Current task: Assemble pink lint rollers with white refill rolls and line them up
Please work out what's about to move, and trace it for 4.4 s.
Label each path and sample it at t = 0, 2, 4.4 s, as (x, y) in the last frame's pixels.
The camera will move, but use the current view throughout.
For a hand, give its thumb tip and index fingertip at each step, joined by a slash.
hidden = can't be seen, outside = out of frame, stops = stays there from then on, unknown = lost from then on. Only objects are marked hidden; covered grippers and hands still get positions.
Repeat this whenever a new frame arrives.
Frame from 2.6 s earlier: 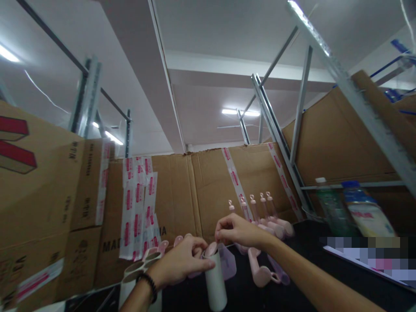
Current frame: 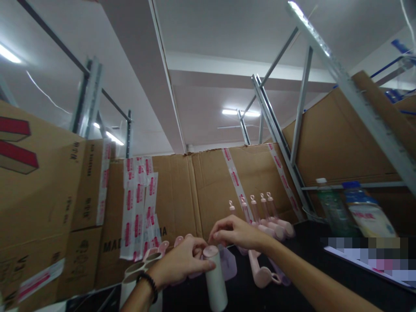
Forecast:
right hand: (216, 239)/(211, 244) (251, 266)/(250, 260) unknown

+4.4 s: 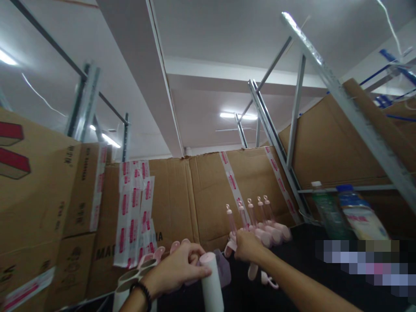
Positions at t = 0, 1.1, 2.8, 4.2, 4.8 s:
pink roller frame: hidden (231, 242) (219, 238) (222, 228) (222, 230)

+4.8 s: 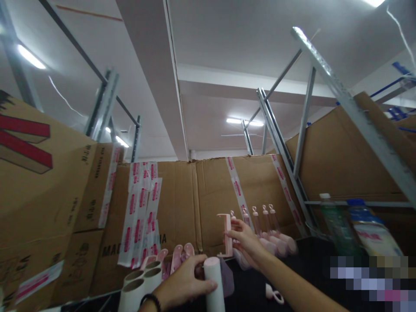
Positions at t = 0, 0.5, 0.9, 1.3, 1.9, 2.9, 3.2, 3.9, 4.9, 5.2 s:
white refill roll: (214, 287) (208, 269) (198, 252) (200, 256) (203, 257) (201, 258) (201, 262) (199, 271) (203, 273) (203, 275)
round pink end plug: (211, 261) (202, 243) (192, 229) hidden hidden hidden hidden hidden hidden hidden
pink roller frame: (228, 236) (225, 237) (220, 251) (215, 264) (218, 258) (216, 263) (212, 274) (205, 292) (208, 293) (208, 293)
left hand: (216, 288)/(216, 271) (210, 261)/(207, 254) (201, 240)/(199, 240) (206, 244)/(202, 244) (207, 242)/(207, 243) (204, 243)/(207, 239) unknown
right hand: (226, 232)/(230, 222) (222, 234)/(224, 225) (218, 245)/(217, 235) (213, 259)/(213, 244) (216, 246)/(214, 238) (212, 246)/(213, 238) (212, 248)/(210, 245) (215, 262)/(208, 262) (220, 262)/(218, 264) (221, 264)/(220, 266)

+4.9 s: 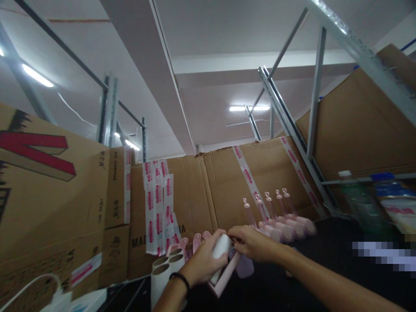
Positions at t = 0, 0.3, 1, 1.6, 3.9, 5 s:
white refill roll: (220, 257) (221, 258) (218, 250) (227, 245) (234, 245) (229, 265)
pink roller frame: (227, 273) (227, 273) (226, 259) (239, 243) (244, 243) (239, 263)
left hand: (226, 258)/(231, 240) (227, 259)/(231, 245) (226, 249)/(224, 240) (231, 238)/(226, 227) (239, 238)/(233, 229) (232, 260)/(231, 245)
right hand: (235, 246)/(233, 247) (237, 248)/(235, 249) (232, 238)/(228, 232) (240, 210)/(224, 225) unknown

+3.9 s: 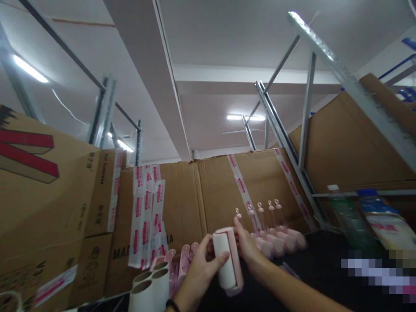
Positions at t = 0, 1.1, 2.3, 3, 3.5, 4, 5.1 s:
white refill roll: (224, 262) (217, 284) (215, 291) stops
pink roller frame: (235, 259) (229, 281) (226, 287) stops
left hand: (229, 254)/(224, 243) (221, 277)/(221, 260) (227, 262)/(227, 254) stops

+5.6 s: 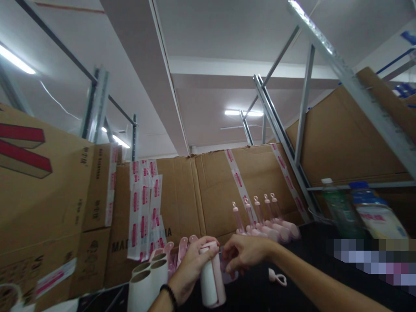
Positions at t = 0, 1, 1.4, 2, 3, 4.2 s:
white refill roll: (208, 280) (208, 276) (209, 275) (234, 295) (229, 299) hidden
pink roller frame: (218, 275) (218, 272) (219, 269) (231, 277) (226, 281) (198, 296)
translucent purple handle: (229, 263) (228, 260) (229, 254) (228, 247) (221, 250) (215, 244)
pink hanging loop cap: (277, 276) (277, 276) (277, 276) (277, 276) (277, 276) (230, 228)
left hand: (221, 247)/(220, 246) (217, 246)/(217, 245) (215, 244)/(215, 243) (229, 267)/(227, 263) (228, 258)/(224, 250) (224, 237)/(222, 247)
right hand: (228, 277)/(226, 271) (224, 276)/(224, 270) (232, 253)/(228, 250) (221, 239)/(223, 234) (265, 274)/(269, 265) (229, 236)/(229, 229)

